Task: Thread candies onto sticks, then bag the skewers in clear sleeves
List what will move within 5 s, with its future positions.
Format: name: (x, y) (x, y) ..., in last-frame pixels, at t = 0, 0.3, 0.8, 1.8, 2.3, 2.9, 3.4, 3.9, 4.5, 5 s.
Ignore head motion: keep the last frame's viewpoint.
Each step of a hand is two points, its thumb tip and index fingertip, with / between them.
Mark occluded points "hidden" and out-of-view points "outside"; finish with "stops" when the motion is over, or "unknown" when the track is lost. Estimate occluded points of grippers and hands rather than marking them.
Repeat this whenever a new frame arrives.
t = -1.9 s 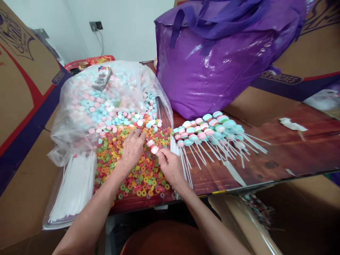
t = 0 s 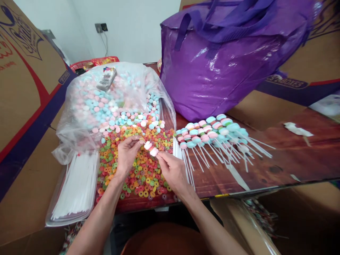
pink and white candy skewer: (151, 148) (150, 148) (151, 150) (156, 142) (157, 142) (147, 147) (146, 147) (147, 147) (149, 148) (150, 150)
pale pink marshmallow: (148, 145) (147, 145) (147, 147) (155, 139) (156, 139) (145, 145) (144, 145) (145, 145) (148, 146) hidden
orange candy ring: (142, 141) (142, 141) (144, 144) (153, 135) (154, 135) (142, 141) (141, 141) (142, 142) hidden hidden
white marshmallow: hidden hidden hidden hidden (143, 123) (135, 135) (137, 137) (140, 138) (147, 142) (148, 143)
left hand: (145, 141)/(142, 139) (143, 141)/(141, 141) (145, 144)/(142, 140) (139, 121)/(141, 117) (141, 124)/(144, 123) (139, 135)/(137, 133) (136, 137)/(138, 133) (139, 139)/(141, 135) (145, 144)/(149, 140) (148, 146)/(148, 141)
right hand: (159, 156)/(155, 160) (158, 156)/(154, 161) (158, 156)/(156, 163) (162, 149)/(164, 160) (162, 150)/(163, 159) (156, 157)/(150, 158) (155, 157)/(150, 157) (154, 157)/(149, 158) (155, 157)/(151, 161) (157, 157)/(153, 163)

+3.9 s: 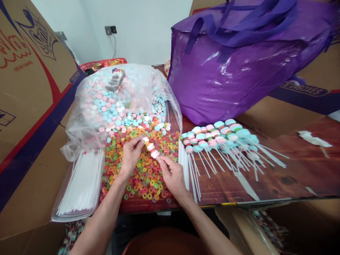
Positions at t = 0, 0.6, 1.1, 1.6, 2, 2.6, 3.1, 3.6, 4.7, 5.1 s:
pink and white candy skewer: (152, 149) (154, 149) (155, 152) (217, 136) (209, 133) stops
white skewer stick with blue candy: hidden hidden hidden hidden hidden hidden hidden (173, 150) (164, 159) (166, 158)
white marshmallow: (146, 140) (153, 143) (154, 145) hidden hidden hidden hidden hidden hidden hidden
light blue marshmallow: hidden hidden hidden hidden hidden hidden hidden (167, 138) (157, 149) (159, 149)
left hand: (145, 141)/(147, 136) (151, 145)/(155, 142) (154, 147)/(154, 143) (154, 147)/(153, 143) (154, 148)/(154, 145) (155, 128)/(157, 127) (161, 121)/(163, 118) (173, 142)/(168, 137) (161, 154)/(160, 146) (162, 154)/(161, 147)
right hand: (160, 159)/(155, 160) (161, 160)/(156, 163) (163, 159)/(158, 166) (225, 147)/(215, 150) (196, 163)/(192, 160) (187, 170)/(183, 166) (190, 163)/(188, 169) (179, 159)/(174, 164) (170, 165)/(165, 168) (173, 164)/(168, 170)

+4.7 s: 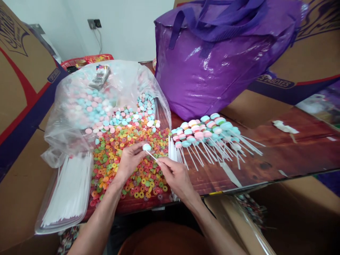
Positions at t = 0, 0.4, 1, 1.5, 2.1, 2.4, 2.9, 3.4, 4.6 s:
white skewer stick with blue candy: (154, 157) (155, 156) (160, 154) (161, 154) (159, 154) (157, 153) (154, 156) (153, 166) (175, 154)
light blue marshmallow: (147, 147) (149, 148) (159, 153) (161, 154) (159, 154) (157, 153) (154, 156) (154, 167) (175, 155)
red candy ring: hidden hidden hidden hidden (151, 143) (150, 145) (149, 150) (151, 165) (172, 150)
left hand: (151, 152)/(149, 144) (151, 152)/(151, 145) (153, 152)/(159, 146) (148, 143)/(150, 145) (150, 142)/(151, 143) (151, 144)/(150, 142) (149, 149)/(146, 146) (154, 165)/(149, 165) (160, 144)/(160, 145)
right hand: (160, 162)/(155, 165) (163, 161)/(158, 167) (164, 157)/(161, 163) (166, 159)/(163, 164) (164, 160)/(161, 164) (162, 159)/(158, 163) (160, 162)/(155, 165) (158, 167)/(157, 178) (176, 159)/(176, 163)

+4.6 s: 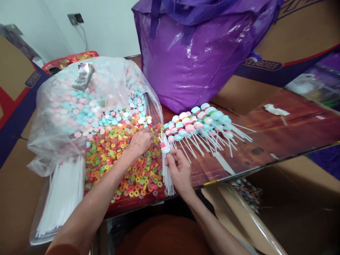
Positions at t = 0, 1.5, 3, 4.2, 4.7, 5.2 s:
white skewer stick with blue candy: (166, 149) (163, 150) (151, 151) (158, 152) stops
light blue marshmallow: (166, 150) (163, 151) (152, 151) (159, 153) stops
red candy ring: (163, 146) (160, 147) (148, 147) (155, 151) stops
left hand: (152, 140)/(152, 142) (146, 139)/(143, 143) (141, 154)/(141, 156) unknown
right hand: (167, 155)/(167, 158) (166, 156)/(166, 159) (152, 161)/(152, 156) (160, 160)/(162, 157) (161, 159)/(161, 157) (161, 159)/(159, 159)

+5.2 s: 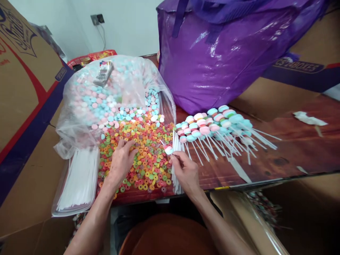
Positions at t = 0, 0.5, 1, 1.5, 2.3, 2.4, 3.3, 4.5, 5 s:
white skewer stick with blue candy: (168, 150) (169, 150) (172, 149) (173, 149) (173, 149) (173, 149) (175, 147) (176, 146) (172, 148)
light blue marshmallow: (169, 151) (169, 151) (173, 150) (173, 149) (173, 149) (173, 149) (175, 148) (177, 147) (173, 150)
red candy ring: (166, 147) (167, 147) (170, 146) (170, 146) (170, 145) (170, 146) (173, 144) (174, 144) (170, 146)
blue and white marshmallow: hidden hidden hidden hidden hidden (164, 118) (163, 130) (167, 131) (164, 135)
left hand: (135, 149)/(136, 143) (137, 149)/(139, 148) (153, 126)/(158, 126) (157, 122)/(158, 124) (161, 120)/(165, 120) (161, 120)/(164, 119) (163, 130)/(165, 131) (167, 131)/(170, 129) (164, 135)/(166, 132)
right hand: (173, 157)/(171, 157) (173, 156)/(170, 158) (176, 155)/(173, 157) stops

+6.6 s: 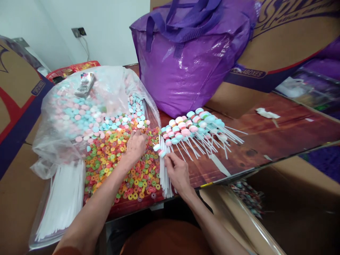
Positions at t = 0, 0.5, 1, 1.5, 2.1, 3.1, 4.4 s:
white skewer stick with blue candy: (161, 152) (155, 150) (154, 153) (155, 156) (159, 150) (158, 151) (161, 151)
red candy ring: (159, 150) (154, 148) (153, 151) (154, 155) (158, 149) (157, 149) (160, 150)
blue and white marshmallow: (157, 147) (152, 145) (150, 148) (151, 152) (155, 145) (155, 145) (158, 147)
green candy ring: hidden (146, 140) (145, 144) (147, 150) (153, 142) (152, 143) (156, 143)
left hand: (145, 140)/(148, 140) (147, 141)/(146, 141) (148, 144)/(144, 145) (149, 148)/(144, 142) (151, 137)/(150, 138) (153, 140)/(151, 140) (140, 123)/(140, 125)
right hand: (166, 158)/(164, 163) (162, 157)/(158, 158) (162, 160)/(156, 159) (162, 161)/(161, 168) (165, 157)/(164, 164) (164, 158)/(161, 163) (166, 157)/(165, 164)

